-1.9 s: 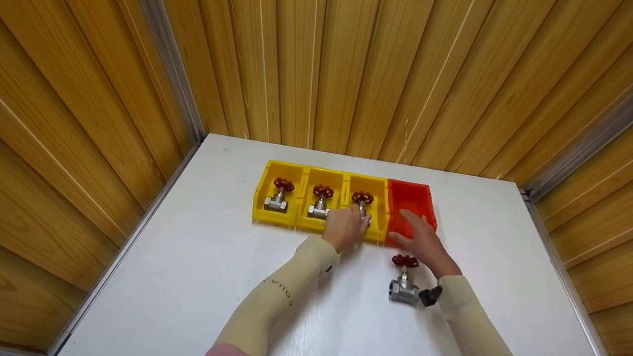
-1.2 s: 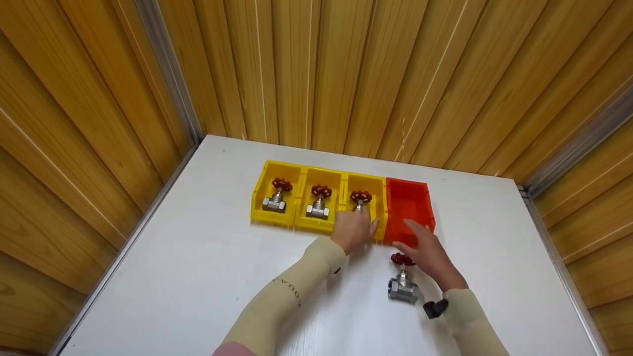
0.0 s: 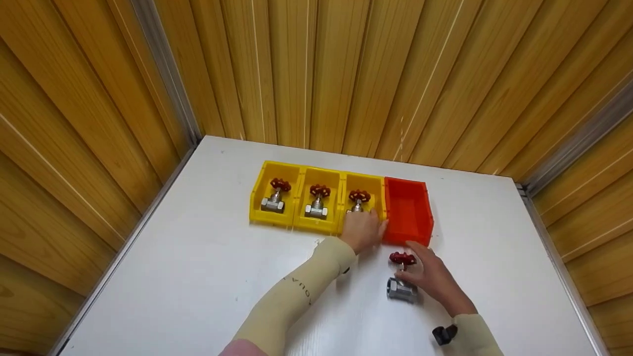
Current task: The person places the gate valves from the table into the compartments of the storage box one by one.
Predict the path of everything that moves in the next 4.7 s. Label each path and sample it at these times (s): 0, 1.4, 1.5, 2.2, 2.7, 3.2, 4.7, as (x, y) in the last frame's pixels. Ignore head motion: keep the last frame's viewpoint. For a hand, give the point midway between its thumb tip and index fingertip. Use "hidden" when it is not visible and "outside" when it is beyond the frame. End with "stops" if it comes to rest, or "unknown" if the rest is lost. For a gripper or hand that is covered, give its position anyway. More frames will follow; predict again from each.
right hand: (405, 260) (411, 279) (412, 279) (410, 280) (410, 280) (411, 281) (412, 271)

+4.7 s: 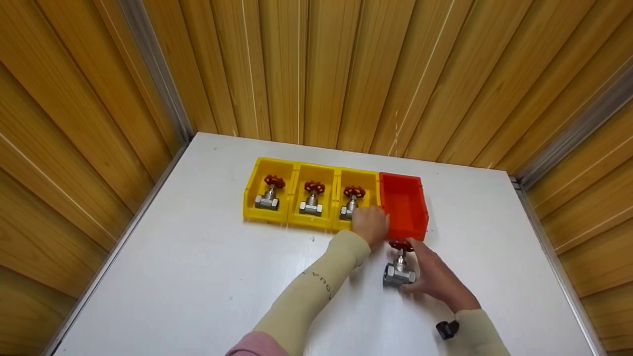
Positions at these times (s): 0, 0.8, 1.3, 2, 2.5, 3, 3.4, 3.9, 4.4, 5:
silver gate valve with red handwheel: (400, 264) (402, 254) (403, 248) (405, 238) (404, 234) (405, 230) (403, 227) (402, 223) (403, 219) (403, 215)
right hand: (407, 266) (410, 256) (412, 251) (411, 243) (410, 237) (411, 234) (410, 230) (409, 226) (410, 222) (410, 216)

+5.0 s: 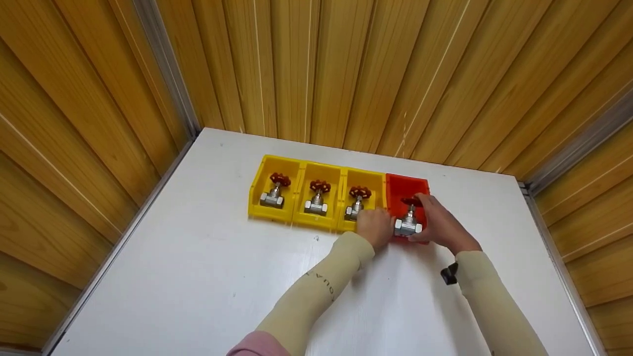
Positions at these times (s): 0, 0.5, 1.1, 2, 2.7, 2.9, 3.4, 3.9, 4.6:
right hand: (417, 219) (417, 215) (418, 213) (412, 213) (409, 209) (408, 209) (408, 210) (409, 215) (409, 217)

